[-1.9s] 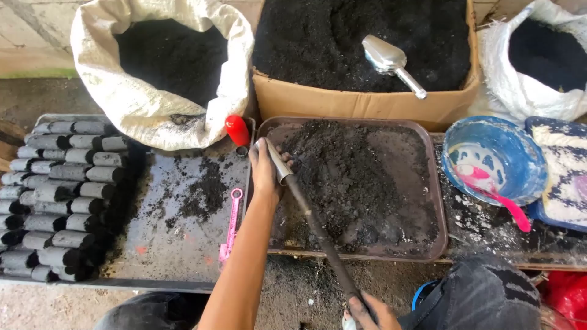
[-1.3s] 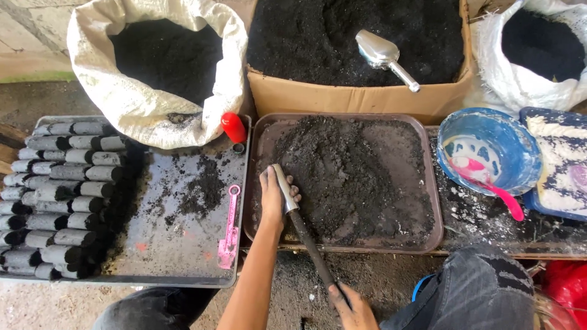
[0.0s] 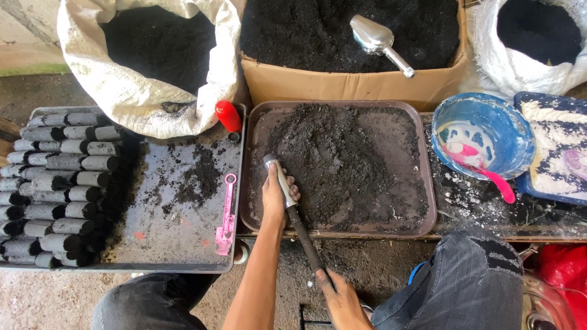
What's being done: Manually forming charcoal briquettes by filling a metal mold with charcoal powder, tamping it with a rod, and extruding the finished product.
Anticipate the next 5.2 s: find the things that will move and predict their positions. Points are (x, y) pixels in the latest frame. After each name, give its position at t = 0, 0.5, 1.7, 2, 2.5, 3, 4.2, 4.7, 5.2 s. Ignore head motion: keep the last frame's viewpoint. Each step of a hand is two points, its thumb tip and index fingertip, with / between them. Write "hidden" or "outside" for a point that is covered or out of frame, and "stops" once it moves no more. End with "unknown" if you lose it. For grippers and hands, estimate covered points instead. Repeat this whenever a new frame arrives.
metal tube mold: (282, 183) (290, 180) (330, 216) (346, 197) (275, 122) (263, 173) (261, 165) (269, 170) (268, 170)
dark tamping rod: (308, 246) (313, 242) (338, 263) (356, 245) (359, 221) (378, 155) (377, 181) stops
short charcoal briquette: (270, 159) (279, 153) (311, 159) (311, 159) (311, 159) (311, 159) (321, 154) hidden hidden
left hand: (272, 164)/(286, 172) (285, 158)/(295, 169) (325, 190)/(332, 203) (350, 185)/(343, 174) (275, 109)/(246, 107) (258, 188)/(250, 151) (270, 178)/(267, 163) (275, 184)/(272, 167) (275, 184)/(271, 167)
right hand: (321, 271)/(326, 269) (323, 265)/(325, 270) (346, 286)/(337, 306) (362, 270)/(349, 283) (375, 269)/(364, 281) (390, 190)/(401, 190) (314, 144)/(312, 144) (324, 165)/(336, 164) (336, 164)/(347, 170)

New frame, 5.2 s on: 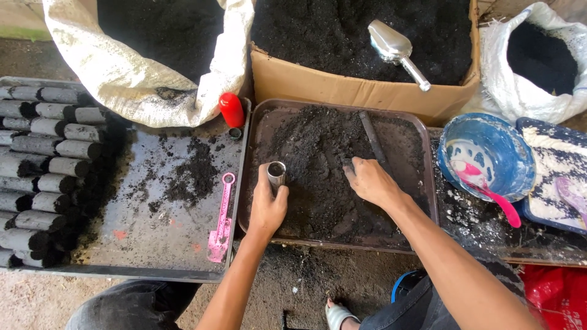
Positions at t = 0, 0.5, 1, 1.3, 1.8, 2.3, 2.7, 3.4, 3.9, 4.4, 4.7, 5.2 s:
right hand: (346, 173)/(355, 180) (357, 172)/(362, 167) (353, 166)/(359, 161) (358, 172)/(361, 165) (344, 169)/(343, 164) (299, 177)/(293, 155) (294, 180)/(284, 157) (319, 235)/(299, 229) (343, 221)/(334, 221) (319, 193)/(317, 159) (323, 190)/(321, 171) (317, 172)/(325, 161)

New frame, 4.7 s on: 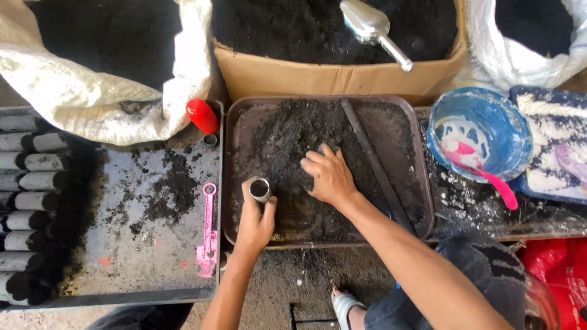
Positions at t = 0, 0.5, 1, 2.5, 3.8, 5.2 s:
dark tamping rod: (377, 167) (377, 167) (377, 167) (377, 167) (377, 167) (407, 164)
right hand: (311, 190)/(306, 171) (301, 173)/(308, 161) (272, 139)/(287, 124) (304, 155)/(310, 144) (310, 149)/(317, 146) (394, 168)/(409, 165)

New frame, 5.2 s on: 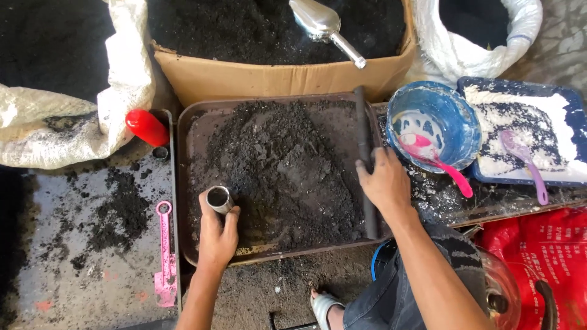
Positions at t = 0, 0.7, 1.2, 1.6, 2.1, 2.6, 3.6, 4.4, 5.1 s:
metal tube mold: (220, 199) (219, 199) (220, 199) (220, 199) hidden hidden (198, 212) (140, 200) (171, 199)
right hand: (356, 167)/(371, 163) (346, 123)/(374, 111) (319, 114)/(340, 106) (270, 126)/(276, 118) unknown

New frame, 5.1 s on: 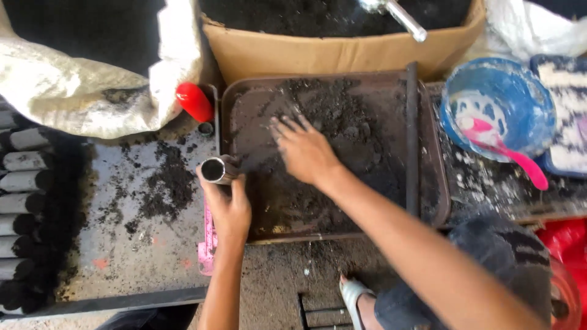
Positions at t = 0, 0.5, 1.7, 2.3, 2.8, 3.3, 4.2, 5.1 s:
metal tube mold: (218, 171) (232, 171) (238, 171) (237, 171) (239, 169) (239, 170) stops
left hand: (242, 174)/(221, 160) (254, 174)/(234, 159) (256, 173)/(248, 165) (260, 168)/(250, 160) (257, 172)/(250, 161) (255, 173)/(249, 163) (257, 174)/(249, 162) (258, 180)/(246, 165)
right hand: (282, 150)/(271, 133) (292, 169)/(295, 149) (324, 142)/(335, 147) (315, 119)/(322, 126) (356, 97)/(358, 90) (281, 136)/(284, 129) (304, 164)/(312, 154) (363, 216)/(349, 147)

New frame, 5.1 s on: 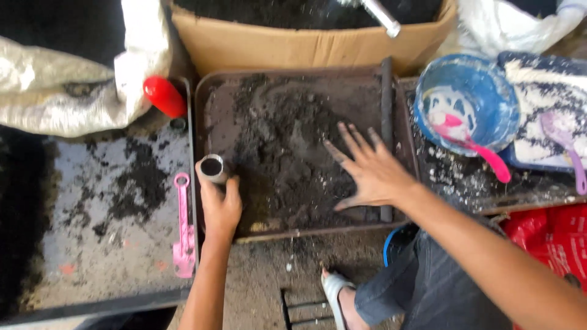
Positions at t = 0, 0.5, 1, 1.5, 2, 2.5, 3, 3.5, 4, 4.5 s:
right hand: (338, 210)/(324, 142) (299, 165)/(285, 118) (300, 153)/(293, 132) (302, 155)/(297, 125) (271, 94)/(278, 103) (300, 147)/(314, 163) (286, 133)/(298, 140) (307, 136)/(313, 133) (302, 149)/(313, 154) (298, 131)/(307, 136)

